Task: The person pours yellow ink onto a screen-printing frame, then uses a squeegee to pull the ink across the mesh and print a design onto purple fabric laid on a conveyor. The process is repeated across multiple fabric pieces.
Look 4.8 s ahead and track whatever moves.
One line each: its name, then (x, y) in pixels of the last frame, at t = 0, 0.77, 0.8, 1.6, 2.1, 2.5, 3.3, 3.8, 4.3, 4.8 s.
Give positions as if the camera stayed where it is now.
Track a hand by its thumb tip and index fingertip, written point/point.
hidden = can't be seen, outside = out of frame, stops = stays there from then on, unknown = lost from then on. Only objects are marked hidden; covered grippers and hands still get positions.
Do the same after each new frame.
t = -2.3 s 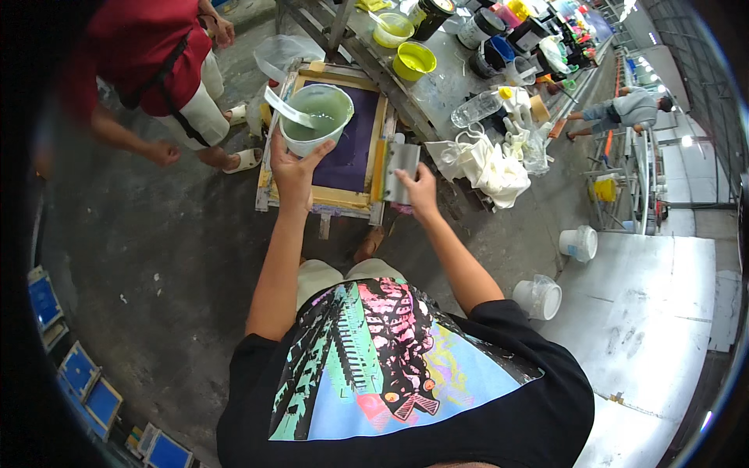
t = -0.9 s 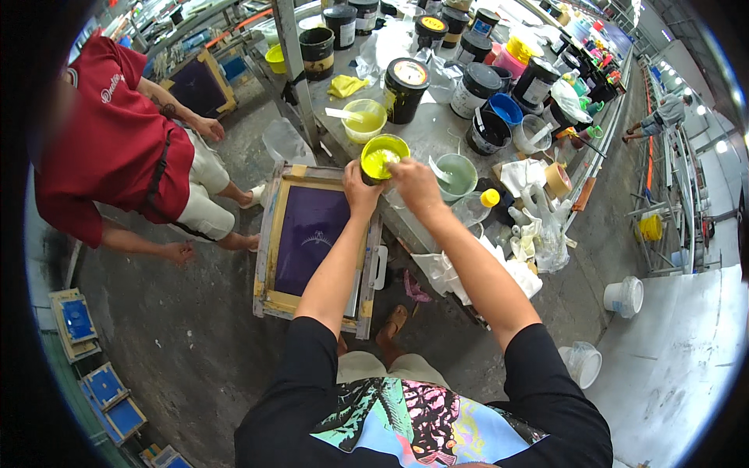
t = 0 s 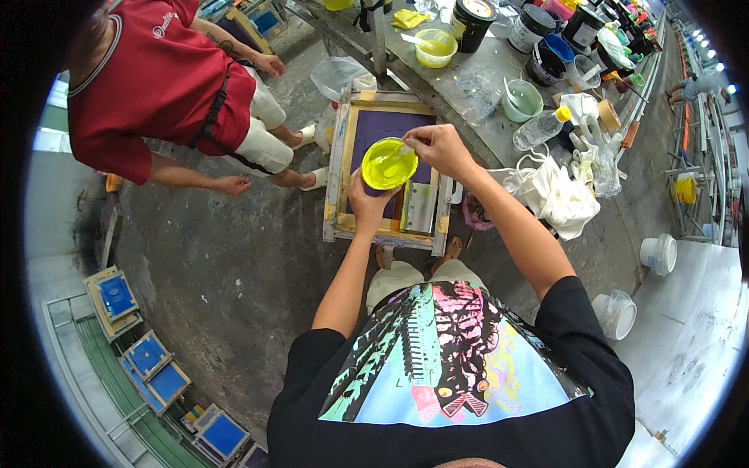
cup of bright yellow ink: (389, 165) (377, 191) (378, 194) (312, 69) outside outside outside stops
small ink spatula: (398, 153) (390, 188) (390, 191) (307, 42) outside outside outside outside outside outside
left hand: (398, 186)/(369, 166) (388, 210)/(358, 190) (388, 210)/(358, 190) (319, 94)/(295, 75) (308, 7)/outside outside outside outside stops
right hand: (412, 144)/(410, 140) (405, 168)/(403, 166) (404, 172)/(403, 170) (324, 42)/(321, 36) outside outside stops

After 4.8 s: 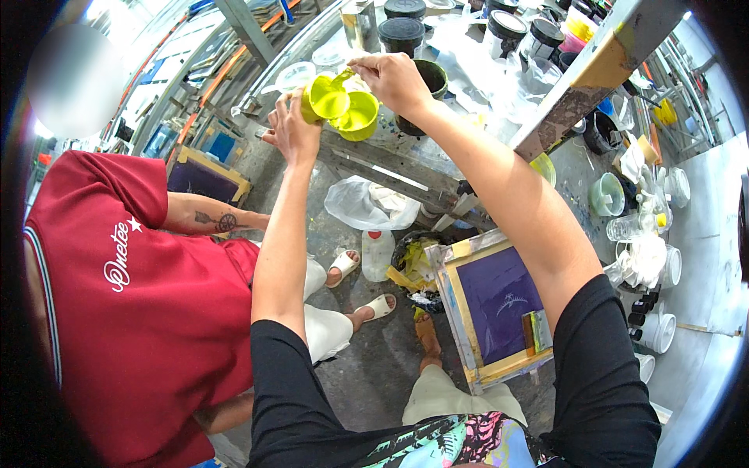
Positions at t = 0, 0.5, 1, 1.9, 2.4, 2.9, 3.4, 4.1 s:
metal-handled squeegee: (537, 332) (537, 332) (537, 332) (537, 332) (537, 332) (523, 323) (527, 348) (563, 378)
cup of bright yellow ink: (325, 98) (327, 100) (321, 105) (296, 135) (440, 351) (478, 387) (456, 406) (476, 384)
small ink spatula: (342, 77) (343, 76) (337, 77) (361, 126) hidden hidden hidden hidden
left hand: (319, 119)/(302, 89) (334, 123)/(302, 102) (332, 125)/(295, 109) (317, 156)/(288, 143) (453, 372)/(425, 356) (491, 398)/(464, 393) (472, 415)/(444, 411) (487, 400)/(464, 390)
right hand: (354, 69)/(351, 65) (353, 64)/(350, 58) (349, 60)/(346, 55) (469, 248)/(461, 232) (592, 357)/(590, 349) (541, 308)/(536, 299) (544, 347)/(546, 339) (579, 390)/(587, 393)

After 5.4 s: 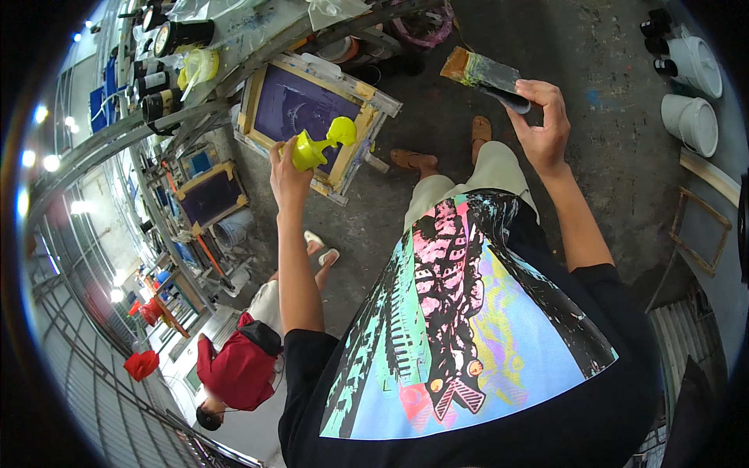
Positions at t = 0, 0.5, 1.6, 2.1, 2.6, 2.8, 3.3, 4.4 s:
metal-handled squeegee: (483, 76) (463, 77) (460, 82) stops
cup of bright yellow ink: (308, 151) (294, 160) (263, 158) (254, 165) (256, 161) (257, 160) (261, 158) (251, 145)
left hand: (309, 167)/(295, 137) (295, 177)/(282, 145) (269, 179)/(250, 142) (259, 182)/(237, 144) (262, 184)/(234, 143) (263, 184)/(235, 143) (267, 183)/(243, 140) (258, 164)/(238, 129)
right hand: (510, 104)/(522, 91) (487, 100)/(497, 85) stops

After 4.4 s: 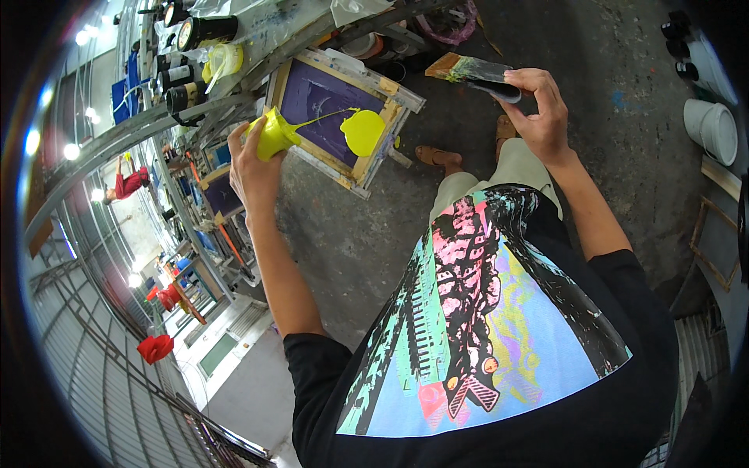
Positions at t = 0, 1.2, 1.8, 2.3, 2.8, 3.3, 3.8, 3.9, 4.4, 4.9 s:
metal-handled squeegee: (473, 75) (465, 76) (463, 77) (459, 76) (458, 75) (461, 76) (460, 81) (462, 84) (454, 89) (450, 95)
cup of bright yellow ink: (275, 135) (295, 157) (302, 163) (301, 165) (296, 161) (290, 154) (324, 142) (330, 149) (315, 165) (319, 166)
left hand: (281, 154)/(263, 119) (302, 177)/(281, 140) (311, 183)/(290, 150) (310, 186)/(289, 150) (304, 182)/(284, 146) (303, 174)/(275, 139) (331, 156)/(309, 128) (336, 161)/(312, 135) (322, 179)/(297, 155) (330, 174)/(302, 159)
right hand: (502, 97)/(510, 79) (497, 97)/(503, 80) (494, 97)/(500, 78) (491, 95)/(496, 78) (489, 96)/(496, 77) (492, 96)/(498, 77) (490, 102)/(496, 85) (492, 102)/(500, 86) (487, 103)/(489, 86) (482, 107)/(483, 89)

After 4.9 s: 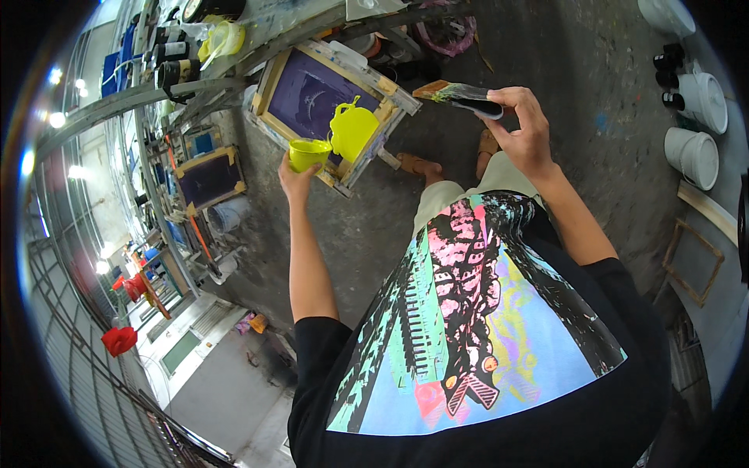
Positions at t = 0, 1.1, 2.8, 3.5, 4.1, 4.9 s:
metal-handled squeegee: (459, 97) (462, 102) (344, 91) (300, 250) (266, 318) (221, 306)
cup of bright yellow ink: (309, 156) (338, 155) (252, 14) stops
screen-printing frame with purple mesh: (326, 109) (326, 109) (326, 109) (357, 92) (315, 169) (209, 249)
left hand: (317, 166)/(290, 148) (342, 168)/(322, 142) (358, 121)/(363, 107) (304, 262)/(292, 259) (272, 326)/(264, 327) (218, 314)/(224, 304)
right hand: (486, 112)/(492, 96) (490, 116)/(495, 100) (372, 93)/(383, 88) (368, 44)/(379, 42) (313, 138)/(321, 137) (193, 223)/(195, 212)

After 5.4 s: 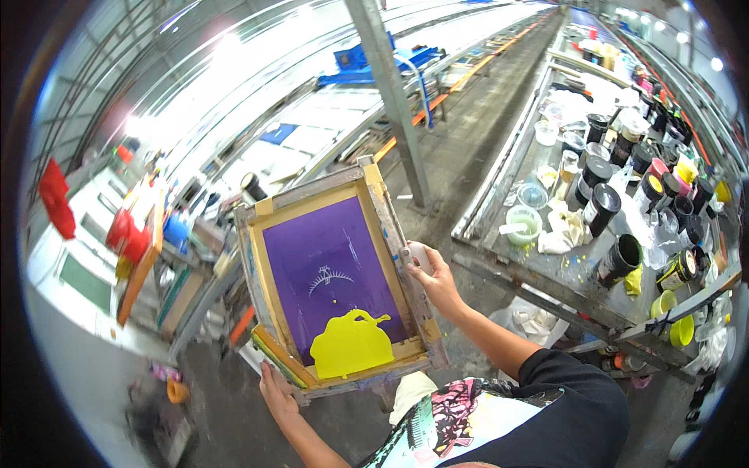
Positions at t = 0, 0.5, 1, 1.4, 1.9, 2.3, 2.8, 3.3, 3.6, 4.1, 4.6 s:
metal-handled squeegee: (274, 358) (363, 165) (448, 98) (473, 71) (495, 46) (490, 33) (491, 27) (514, 22) (512, 20) (516, 16) (528, 15)
screen-printing frame with purple mesh: (335, 284) (431, 142) (491, 92) (503, 64) (517, 41) (512, 30) (510, 22) (529, 20) (527, 18) (529, 14) (540, 14)
left hand: (260, 363)/(269, 356) (352, 159)/(360, 167) (443, 90)/(447, 98) (468, 68)/(472, 75) (492, 42)/(495, 48) (487, 30)/(490, 35) (489, 24)/(491, 29) (511, 19)/(513, 23) (510, 17)/(511, 21) (513, 14)/(515, 17) (526, 13)/(527, 16)
right hand: (408, 265)/(411, 242) (494, 152)/(505, 146) (539, 116)/(550, 117) (543, 80)/(552, 81) (553, 58)/(558, 61) (541, 38)/(544, 39) (533, 23)/(535, 24) (551, 27)/(554, 29) (546, 22)/(548, 23) (546, 16)/(546, 17) (555, 19)/(557, 20)

